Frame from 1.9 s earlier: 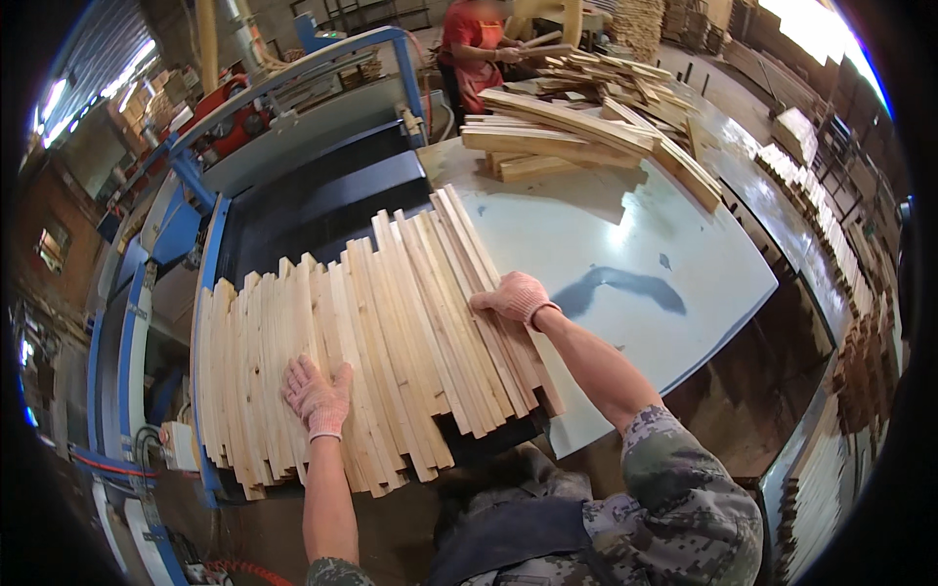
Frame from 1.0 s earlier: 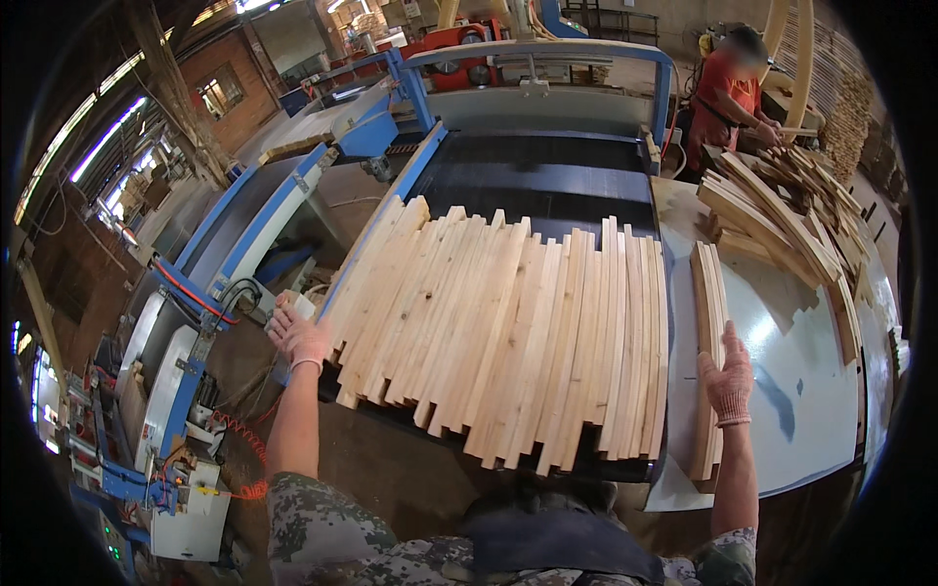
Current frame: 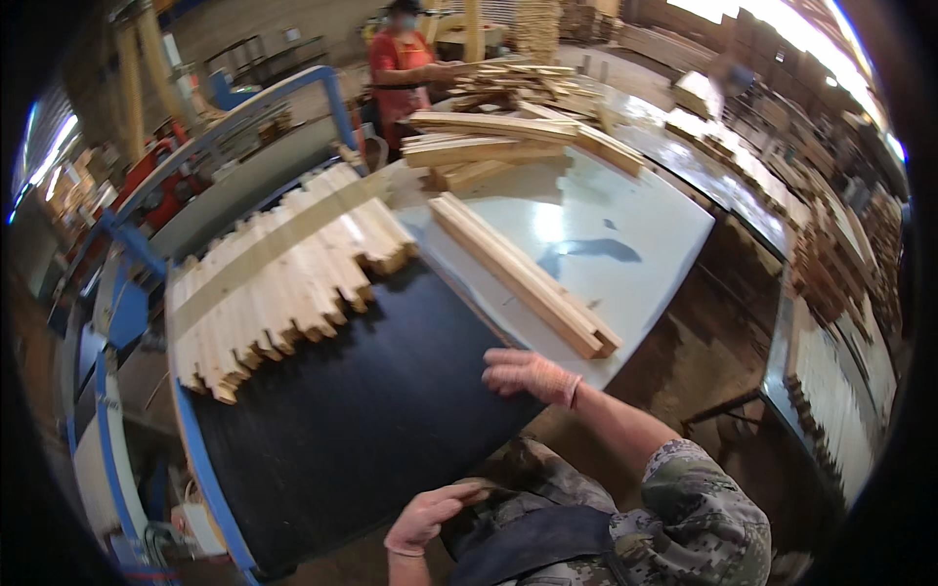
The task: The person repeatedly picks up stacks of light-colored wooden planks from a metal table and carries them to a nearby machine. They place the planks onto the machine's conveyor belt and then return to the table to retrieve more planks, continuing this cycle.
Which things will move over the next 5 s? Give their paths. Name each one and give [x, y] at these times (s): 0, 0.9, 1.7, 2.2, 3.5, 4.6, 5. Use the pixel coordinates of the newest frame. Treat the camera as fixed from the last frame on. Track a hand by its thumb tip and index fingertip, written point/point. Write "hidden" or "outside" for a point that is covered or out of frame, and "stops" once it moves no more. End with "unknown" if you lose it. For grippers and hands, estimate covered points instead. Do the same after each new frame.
batch of pale wooden planks: hidden [801, 354] [801, 354] [801, 354] [796, 344] [779, 291] [724, 255]
left hand: [455, 503]/[472, 486] [524, 413]/[519, 426] [641, 340]/[634, 352] [705, 313]/[702, 319] [761, 310]/[743, 304] [755, 297]/[741, 294] [684, 288]/[674, 286]
right hand: [494, 374]/[487, 361] [646, 478]/[640, 489] [700, 447]/[691, 458] [784, 415]/[785, 426] [810, 386]/[807, 392] [800, 339]/[793, 336] [757, 278]/[750, 270]

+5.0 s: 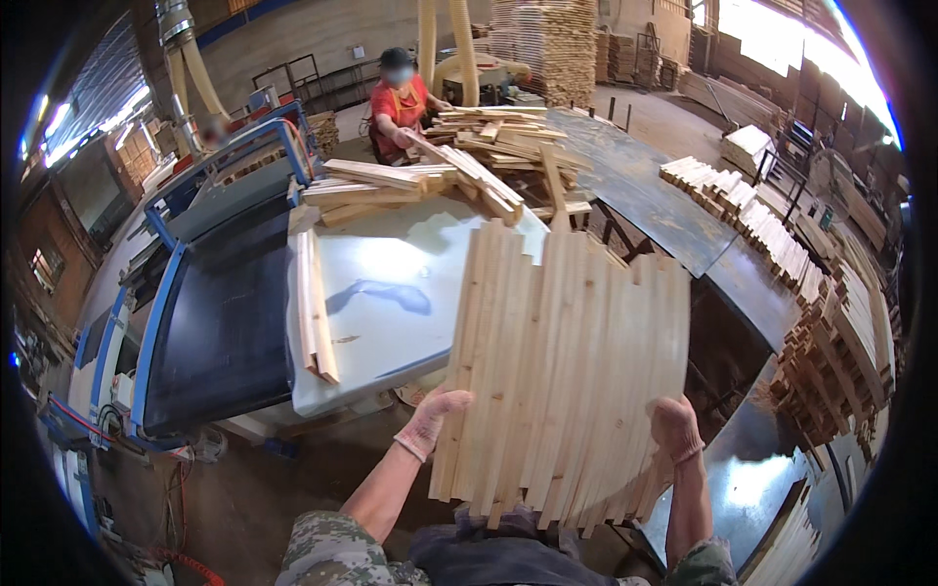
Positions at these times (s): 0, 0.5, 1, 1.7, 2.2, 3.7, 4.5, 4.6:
small bundle of wooden planks: [314, 305] [314, 305] [310, 288] [265, 316] [173, 349] hidden hidden hidden
batch of pale wooden planks: [564, 374] [452, 344] [432, 298] [317, 305] [198, 342] hidden hidden hidden
left hand: [463, 399]/[475, 391] [381, 355]/[390, 357] [365, 308]/[339, 295] [279, 345]/[260, 335] [191, 366]/[174, 361] [460, 446]/[470, 448] [617, 355]/[617, 360] [622, 349]/[623, 354]
right hand: [656, 409]/[651, 394] [548, 330]/[545, 326] [519, 301]/[520, 299] [417, 295]/[423, 292] [263, 326]/[269, 326] [517, 497]/[512, 503] [600, 486]/[597, 491] [607, 478]/[603, 483]

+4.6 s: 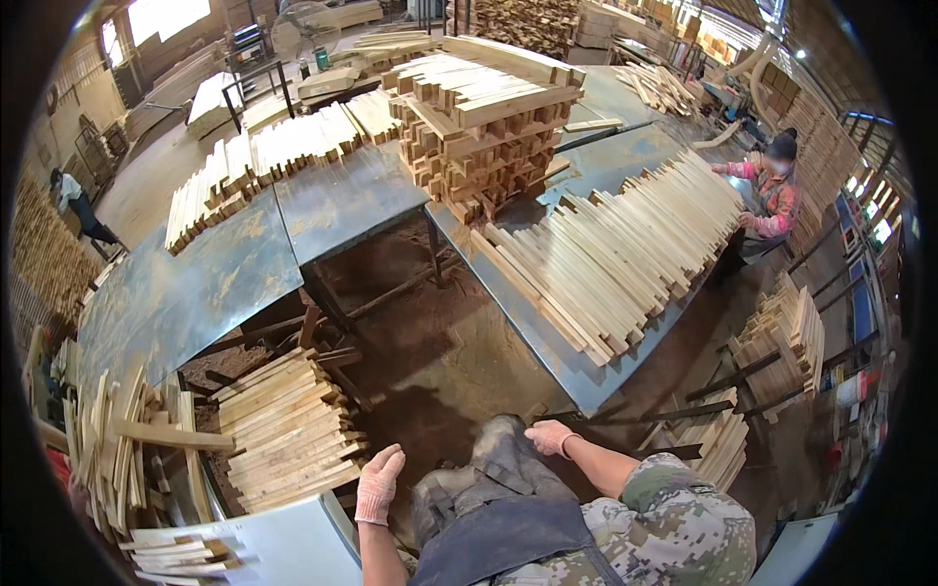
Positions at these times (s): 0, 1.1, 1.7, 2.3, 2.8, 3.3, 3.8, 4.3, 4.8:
batch of pale wooden planks: [305, 139] [305, 139] [305, 139] [323, 134] [324, 143] [332, 170] [342, 203] [348, 205] [342, 189]
single tan wooden plank: hidden hidden [357, 117] [356, 115] [359, 121] [373, 144] [394, 172] [399, 175] [397, 165]
left hand: [399, 456]/[400, 446] [340, 267]/[336, 276] [295, 183]/[278, 187] [297, 178]/[280, 184] [295, 182]/[282, 183] [305, 234]/[293, 232] [313, 291]/[299, 290] [290, 272]/[296, 285] [320, 236]/[320, 237]
right hand: [526, 436]/[531, 439] [382, 255]/[393, 261] [358, 162]/[377, 148] [377, 150]/[388, 139] [392, 157]/[391, 155] [405, 194]/[404, 188] [425, 231]/[424, 221] [425, 222]/[424, 231] [418, 202]/[416, 210]

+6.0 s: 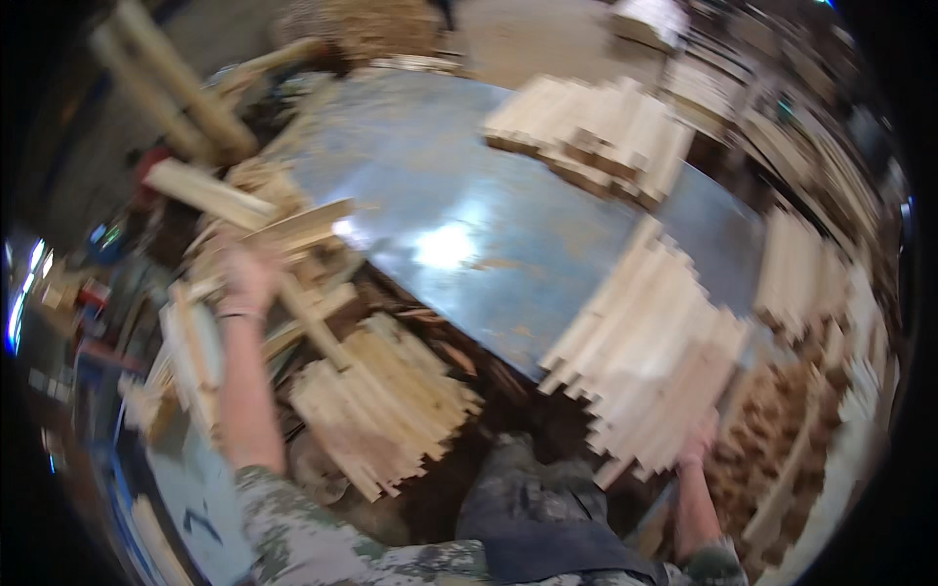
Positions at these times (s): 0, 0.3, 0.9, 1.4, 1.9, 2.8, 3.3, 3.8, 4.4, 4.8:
batch of pale wooden planks: [652, 352] [638, 354] [650, 352] [635, 378] [513, 395] [264, 575] [226, 549] [194, 536] [191, 539] [188, 543]
left hand: [235, 228]/[259, 226] [445, 291]/[447, 286] [591, 310]/[583, 296] [573, 348]/[574, 341] [419, 456]/[417, 429] outside [211, 560]/[213, 559] [186, 545]/[177, 543] [195, 552]/[183, 534] [194, 551]/[185, 535]
right hand: [696, 419]/[708, 405] [696, 419]/[712, 417] [691, 410]/[701, 404] [687, 437]/[677, 425] [646, 399]/[631, 372] [263, 538]/[265, 533] [220, 522]/[223, 513] [188, 519]/[191, 511] [186, 531]/[183, 509] [183, 531]/[177, 511]

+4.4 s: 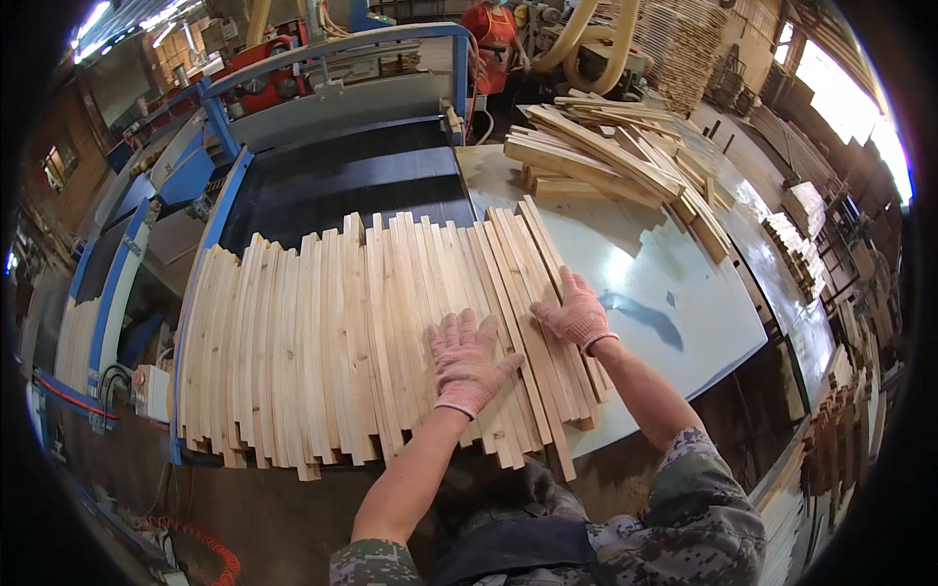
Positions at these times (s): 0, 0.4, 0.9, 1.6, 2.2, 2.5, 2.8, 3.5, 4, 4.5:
batch of pale wooden planks: [462, 334] [438, 339] [440, 344] [397, 341] [397, 341] [397, 341] [397, 341] [397, 341] hidden hidden
small bundle of wooden planks: [545, 322] [529, 323] [568, 321] [577, 305] [576, 299] [592, 330] [596, 410] [591, 410] [591, 410] hidden
single wooden plank: hidden hidden [512, 337] [517, 321] [545, 301] [557, 325] [558, 404] [558, 404] hidden hidden
left hand: [516, 355]/[487, 314] [506, 353]/[483, 319] [500, 363]/[478, 323] [223, 382]/[199, 356] [167, 401]/[134, 387] [164, 420]/[150, 407] outside/[369, 581] [412, 522]/[413, 530] [502, 524]/[496, 531] [622, 538]/[612, 541]
right hand: [532, 309]/[564, 276] [510, 307]/[540, 273] [548, 309]/[575, 276] [514, 316]/[523, 287] [571, 340]/[580, 296] [566, 355]/[573, 330] [571, 433]/[587, 400] [544, 573]/[550, 568] outside [610, 569]/[605, 568]

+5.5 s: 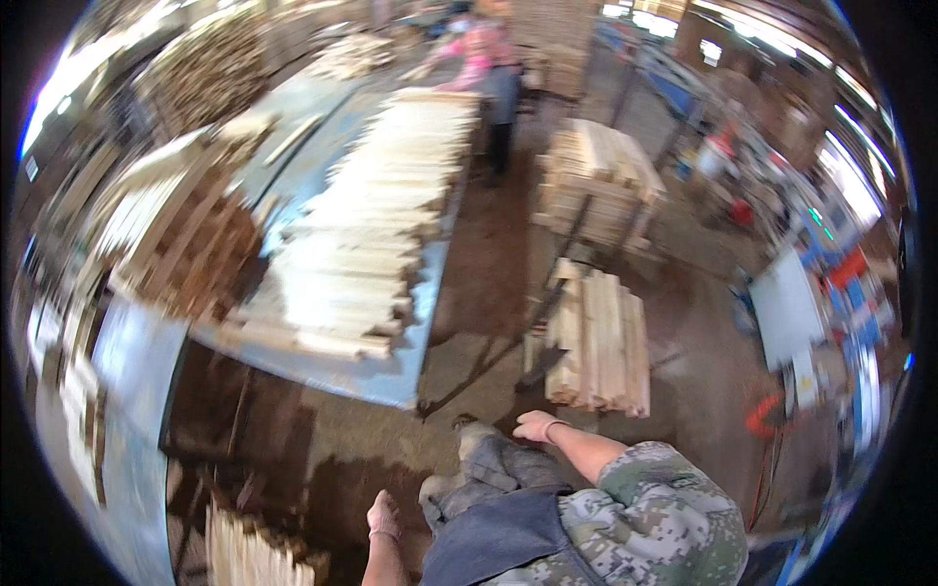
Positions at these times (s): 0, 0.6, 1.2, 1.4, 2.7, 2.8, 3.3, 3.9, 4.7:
batch of pale wooden planks: [330, 293] [330, 293] [318, 294] [324, 302] [333, 334] [334, 333] [332, 363] [317, 512] outside
left hand: [384, 492]/[391, 501] [376, 509]/[385, 516] [296, 386]/[294, 413] [292, 389]/[294, 412] [326, 420]/[334, 422] [326, 418]/[333, 419] [342, 442]/[346, 440] outside outside
right hand: [516, 435]/[520, 428] [430, 311]/[438, 285] [403, 249]/[420, 232] [405, 267]/[413, 246] [400, 280]/[399, 271] [400, 282]/[398, 276] [416, 300]/[412, 304] [322, 378]/[314, 387] outside

